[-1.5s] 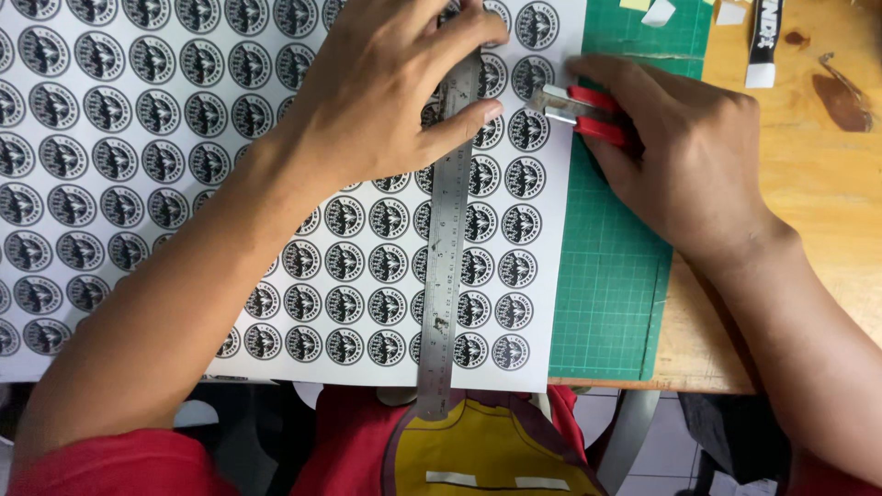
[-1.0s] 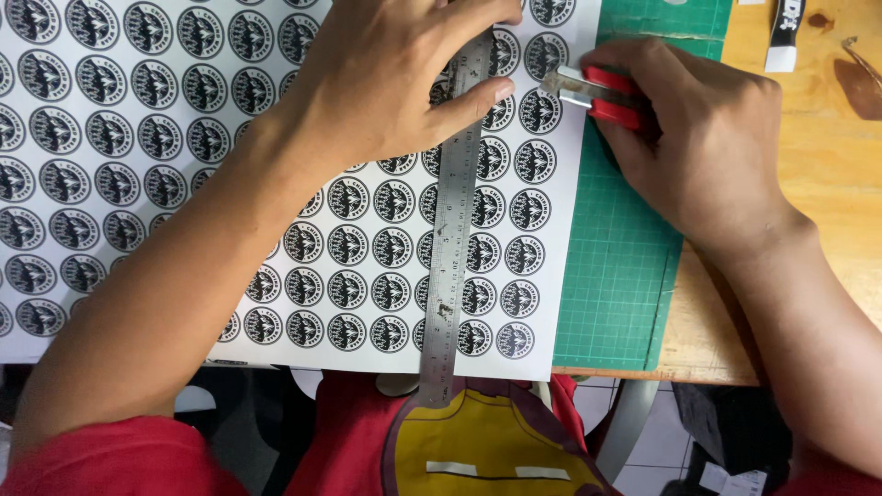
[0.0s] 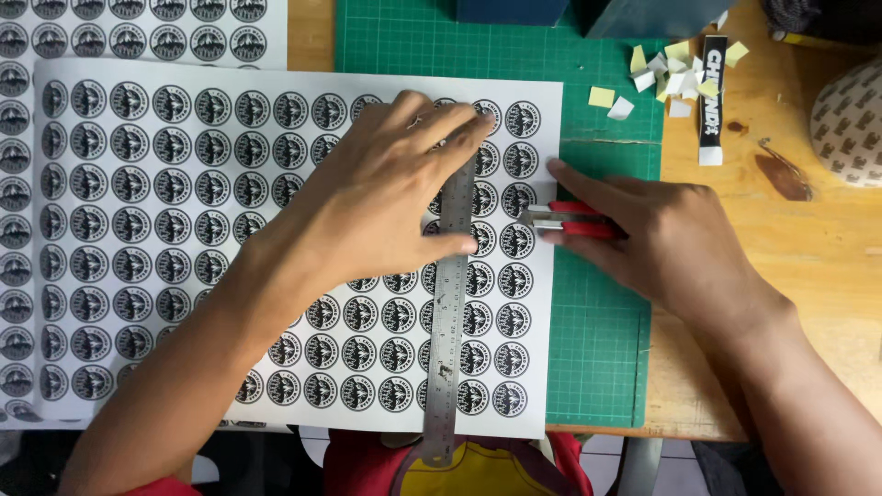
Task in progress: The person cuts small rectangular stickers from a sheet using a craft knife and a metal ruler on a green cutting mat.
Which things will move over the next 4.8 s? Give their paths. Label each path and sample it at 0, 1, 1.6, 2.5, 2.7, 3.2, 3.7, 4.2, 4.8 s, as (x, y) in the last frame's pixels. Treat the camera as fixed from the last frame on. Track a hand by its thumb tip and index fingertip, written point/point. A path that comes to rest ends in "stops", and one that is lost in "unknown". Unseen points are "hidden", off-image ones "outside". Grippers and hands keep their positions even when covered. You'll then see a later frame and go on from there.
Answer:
metal ruler: (451, 276) (488, 271) (424, 270) (420, 273) stops
red craft knife: (579, 220) (568, 222) (561, 237) (569, 254) (523, 263) (520, 182) (471, 283) (471, 287) (500, 251)
white sheet of round logo stickers: (289, 248) (306, 250) (224, 251) (222, 256) (211, 253) stops
left hand: (475, 252)/(484, 129) (505, 297)/(490, 128) (433, 292)/(421, 126) (441, 293)/(414, 126) (442, 290)/(410, 126) (443, 289)/(411, 126) (440, 294)/(408, 125) (435, 290)/(411, 132) (433, 298)/(408, 132)
right hand: (556, 239)/(555, 165) (540, 265)/(556, 157) (538, 274)/(550, 174) (541, 277)/(545, 183) (517, 275)/(494, 190) (502, 195)/(489, 138) (449, 302)/(451, 200) (455, 297)/(453, 208) (482, 257)/(497, 160)

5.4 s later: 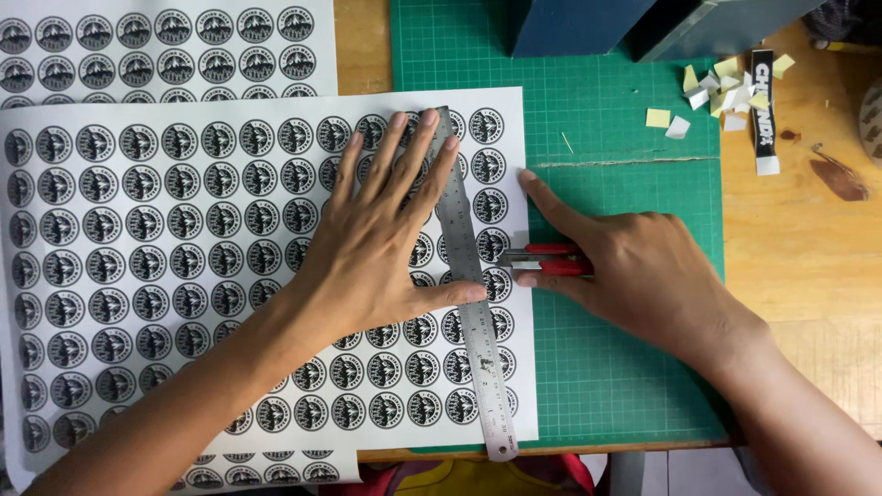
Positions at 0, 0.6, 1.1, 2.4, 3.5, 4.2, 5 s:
metal ruler: (467, 278) (467, 276) (469, 275) (462, 252) (464, 254) stops
left hand: (488, 299)/(451, 137) (510, 278)/(509, 120) (513, 301)/(513, 118) (512, 293)/(507, 113) (515, 293)/(509, 112) (523, 286)/(520, 110) (530, 272)/(521, 110)
right hand: (522, 285)/(526, 177) (523, 293)/(527, 175) (527, 301)/(529, 184) (518, 307)/(523, 195) (520, 305)/(525, 190) stops

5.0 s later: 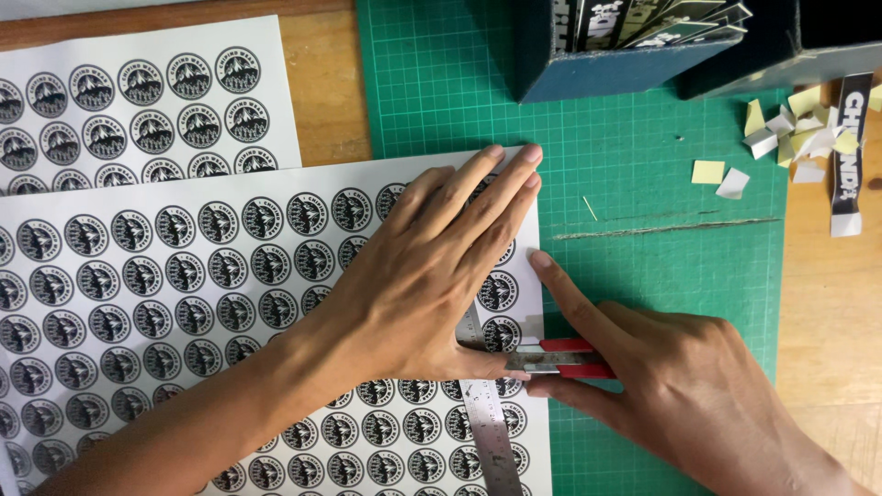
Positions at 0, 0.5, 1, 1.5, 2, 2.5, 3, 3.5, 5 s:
metal ruler: (474, 361) (473, 361) (473, 363) (472, 359) (464, 364) (465, 363) (469, 359) (472, 350) (479, 384)
red craft knife: (568, 360) (567, 358) (565, 359) (565, 360) (563, 361) (561, 362) (563, 362) (579, 347) (573, 338)
left hand: (544, 371)/(533, 179) (534, 394)/(526, 188) (533, 395)/(524, 189) (535, 391)/(524, 187) (535, 380)/(519, 184) (532, 382)/(521, 184) (537, 381)/(525, 185) (537, 391)/(527, 197) (545, 393)/(531, 208)
right hand: (535, 387)/(539, 263) (530, 388)/(536, 263) (532, 386)/(536, 263) (531, 390)/(538, 266) (536, 391)/(537, 266) (536, 392)/(538, 269) (536, 393)/(539, 268) (570, 365)/(549, 252) (539, 406)/(541, 261)

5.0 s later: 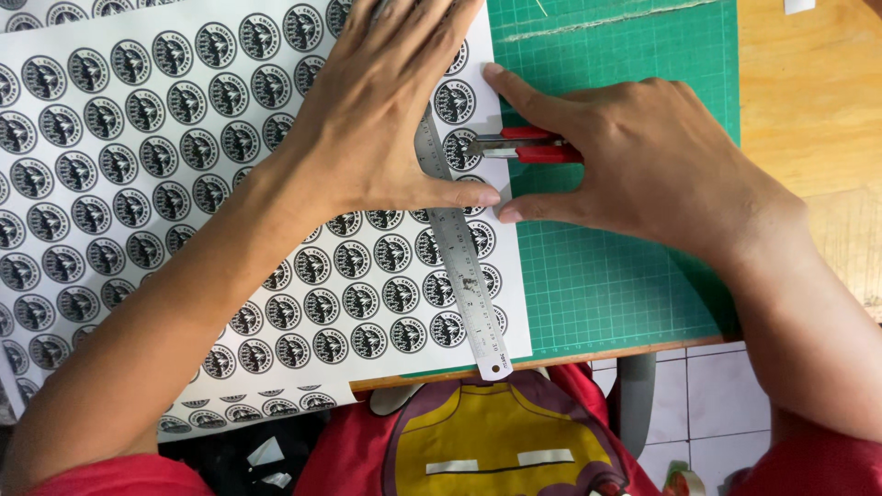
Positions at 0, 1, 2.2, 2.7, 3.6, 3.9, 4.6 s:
metal ruler: (441, 200) (439, 191) (449, 188) (462, 167) (465, 165) (466, 167) (469, 171)
red craft knife: (531, 145) (530, 147) (534, 149) (533, 148) (529, 150) (526, 162) (507, 210)
left hand: (508, 205)/outside (498, 198)/outside (463, 188)/(425, 12) (479, 178)/outside (491, 231)/(446, 1) (493, 227)/(444, 2) (487, 219)/outside
right hand: (504, 221)/(494, 69) (501, 220)/(497, 62) (504, 221)/(498, 66) (504, 220)/(496, 66) (506, 219)/(496, 69) (505, 221)/(495, 82) (486, 246)/(462, 137)

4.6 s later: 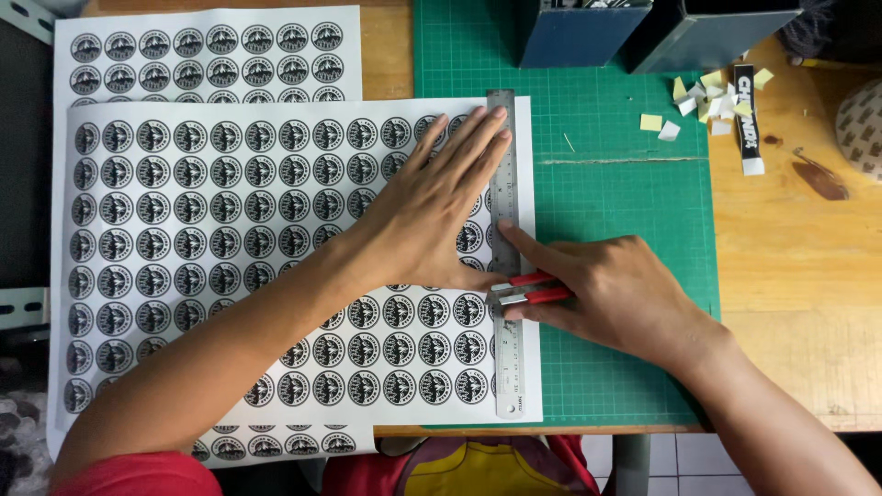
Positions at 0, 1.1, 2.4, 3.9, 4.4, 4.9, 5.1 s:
metal ruler: (506, 255) (453, 258) (471, 254) (472, 254) (473, 251) stops
red craft knife: (533, 289) (536, 286) (537, 287) (532, 271) stops
left hand: (514, 295)/(507, 133) (463, 298)/(464, 141) (480, 296)/(471, 132) (471, 315)/(474, 133) (471, 305)/(474, 134) (479, 300)/(471, 130) (478, 301)/(471, 129)
right hand: (512, 316)/(504, 228) (515, 313)/(509, 220) (517, 313)/(510, 220) (504, 311)/(511, 220) (499, 304)/(513, 205) (503, 298)/(513, 197) (497, 310)/(515, 196)

